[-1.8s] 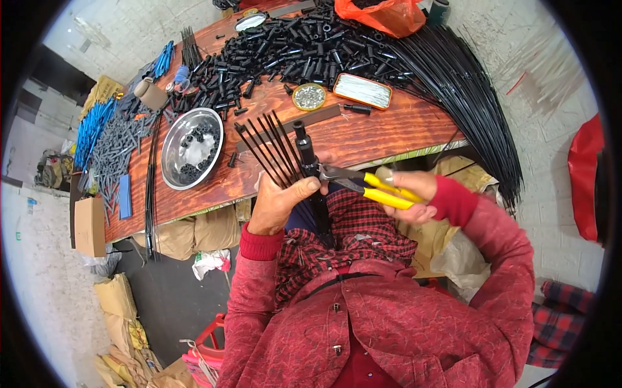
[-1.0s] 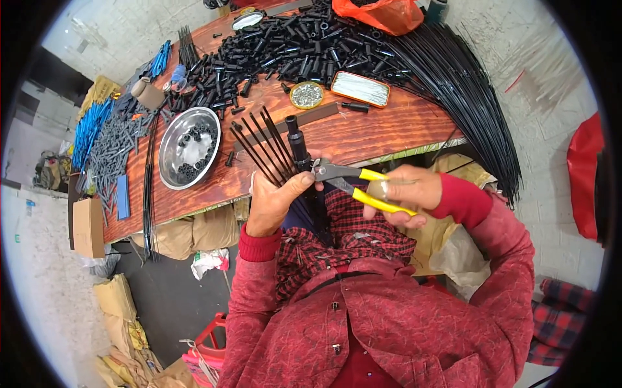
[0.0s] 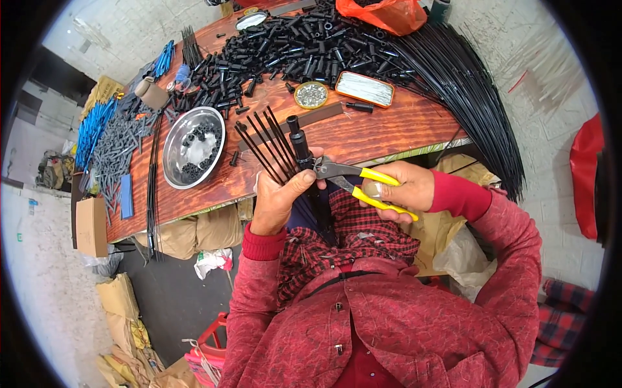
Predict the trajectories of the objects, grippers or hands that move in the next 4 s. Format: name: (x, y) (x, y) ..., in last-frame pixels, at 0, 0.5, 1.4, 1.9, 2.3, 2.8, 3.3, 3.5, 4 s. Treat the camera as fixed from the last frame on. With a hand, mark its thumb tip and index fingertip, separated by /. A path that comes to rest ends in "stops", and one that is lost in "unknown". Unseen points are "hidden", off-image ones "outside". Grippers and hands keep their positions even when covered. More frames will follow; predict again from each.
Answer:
black umbrella rib assembly: (302, 175) (295, 171) (300, 170) (297, 168) (294, 167) (288, 167) stops
yellow-handled pliers: (358, 181) (353, 176) (353, 170) (353, 168) (345, 170) (338, 170) (349, 160) (349, 164) (345, 165)
left hand: (316, 173)/(317, 153) (296, 162)/(302, 139) (300, 158)/(312, 149) unknown
right hand: (370, 194)/(365, 202) (363, 187)/(355, 191) (371, 182)/(356, 182) (366, 177)/(359, 180) (354, 178)/(350, 187) (341, 180)/(343, 192) (356, 169)/(351, 177) (362, 175)/(354, 177) (360, 176)/(351, 177)

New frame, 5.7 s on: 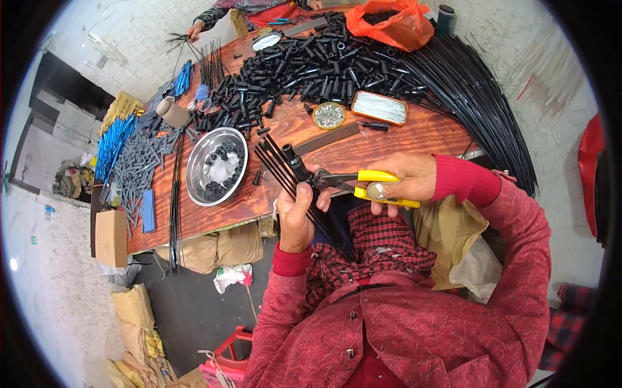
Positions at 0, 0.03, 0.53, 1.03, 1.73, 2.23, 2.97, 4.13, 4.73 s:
black umbrella rib assembly: (306, 191) (306, 191) (303, 192) (304, 199) (305, 185) (294, 174) (289, 166) (297, 169) (308, 176)
yellow-handled pliers: (358, 183) (357, 183) (354, 190) (356, 204) (369, 183) (385, 124) (322, 119) (335, 114) (333, 127)
left hand: (302, 182)/(312, 166) (302, 183)/(313, 167) (296, 186)/(307, 167) (298, 191)/(306, 170) (299, 177)/(309, 159) (290, 160)/(294, 157) (288, 155)/(295, 148) (296, 159)/(302, 151) (307, 166)/(317, 152)
right hand: (372, 191)/(362, 194) (372, 191)/(363, 194) (362, 197)/(358, 206) (370, 209)/(357, 228) (380, 194)/(364, 198) (386, 132)/(391, 127) (337, 122)/(333, 115) (342, 119)/(343, 113) (329, 141)/(325, 148)

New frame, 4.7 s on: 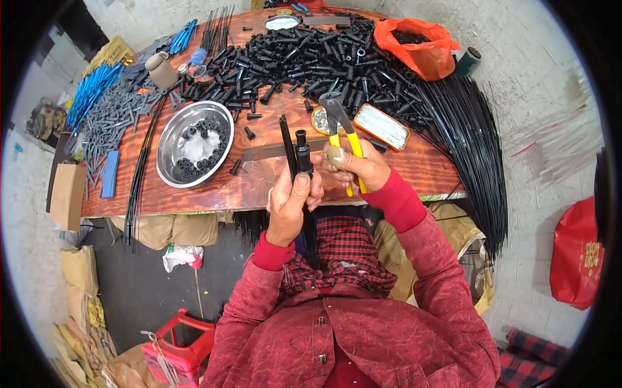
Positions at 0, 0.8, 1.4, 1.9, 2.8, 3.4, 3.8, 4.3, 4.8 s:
black umbrella rib assembly: (302, 182) (292, 179) (288, 176) (289, 177) (286, 178) (291, 177) (295, 176) (298, 177) (300, 177)
yellow-handled pliers: (343, 137) (332, 156) (336, 155) (335, 163) (327, 155) (340, 150) (334, 154) (339, 155) (341, 157)
left hand: (305, 172)/(317, 158) (308, 175)/(304, 158) (310, 170)/(299, 152) (311, 171)/(299, 153) (290, 171)/(303, 155) unknown
right hand: (336, 152)/(327, 156) (322, 173)/(310, 167) (324, 169)/(332, 159) (326, 175)/(327, 159) (314, 165)/(304, 157) (321, 163)/(313, 154) (320, 166)/(311, 155) (320, 165)/(318, 160) (323, 170)/(319, 160)

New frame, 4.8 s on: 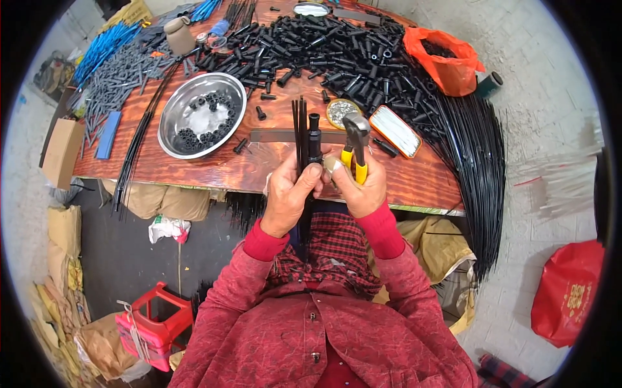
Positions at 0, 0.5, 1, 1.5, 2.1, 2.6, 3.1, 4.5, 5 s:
black umbrella rib assembly: (309, 169) (308, 169) (306, 166) (310, 167) (309, 167) (301, 168) (304, 165) (297, 168) (290, 167)
yellow-handled pliers: (355, 156) (352, 154) (362, 180) (360, 179) (359, 171) (355, 178) (357, 172) (346, 177) (342, 184)
left hand: (319, 165)/(327, 150) (317, 164)/(324, 148) (316, 161)/(325, 146) (320, 162)/(324, 153) (320, 164)/(321, 149) (312, 164)/(318, 150) (315, 160)/(318, 150) (301, 159)/(309, 154) (284, 154)/(309, 152)
right hand: (334, 166)/(332, 155) (335, 163)/(330, 158) (357, 191)/(352, 182) (359, 189)/(354, 190) (373, 177)/(373, 166) (353, 188)/(347, 187) (357, 183)/(363, 177) (346, 184)/(349, 175) (337, 193)/(346, 210)

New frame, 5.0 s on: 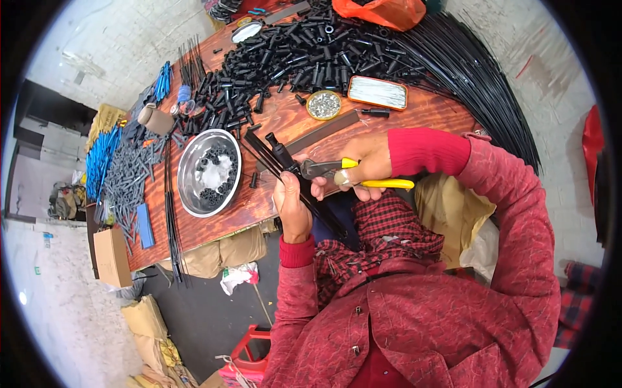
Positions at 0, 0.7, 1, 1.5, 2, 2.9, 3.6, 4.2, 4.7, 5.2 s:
black umbrella rib assembly: (294, 179) (301, 184) (301, 184) (302, 184) (298, 187) (304, 194) (293, 201) (296, 197) stops
yellow-handled pliers: (344, 171) (347, 175) (347, 175) (342, 176) (345, 173) (346, 184) (337, 190) stops
left hand: (282, 172)/(304, 158) (309, 180)/(304, 157) (320, 183)/(306, 160) (322, 184)/(308, 163) (319, 186)/(304, 164) (325, 192)/(312, 175) (312, 196)/(295, 173) (308, 189)/(295, 166) (308, 190)/(299, 165) (313, 191)/(300, 166)
right hand: (342, 181)/(361, 190) (350, 184)/(356, 191) (353, 185)/(358, 195) (357, 179)/(358, 174) (352, 179)/(354, 181) (356, 196)/(370, 199) (335, 200)/(343, 204) (338, 195)/(335, 206) (342, 195)/(347, 198) (345, 201)/(350, 196)

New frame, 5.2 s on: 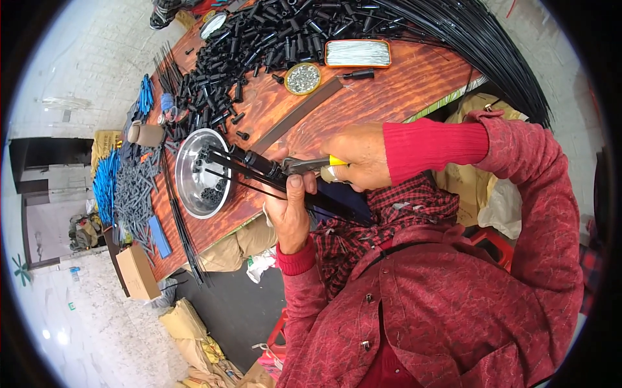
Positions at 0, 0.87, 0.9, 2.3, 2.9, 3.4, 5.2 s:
black umbrella rib assembly: (286, 182) (283, 185) (283, 185) (284, 185) (281, 188) (275, 193) (279, 195)
yellow-handled pliers: (328, 164) (328, 164) (329, 164) (324, 164) (318, 169) (297, 174) (309, 181)
left hand: (297, 175)/(282, 151) (286, 181)/(276, 153) (284, 181)/(275, 152) (277, 178)/(270, 155) (274, 179)/(269, 156) (263, 185)/(262, 164) (269, 187)/(266, 167)
right hand: (336, 178)/(343, 171) (340, 178)/(346, 173) (341, 178)/(347, 173) (344, 170)/(347, 163) (344, 175)/(344, 168) (325, 170)/(316, 155) (336, 184)/(330, 173)

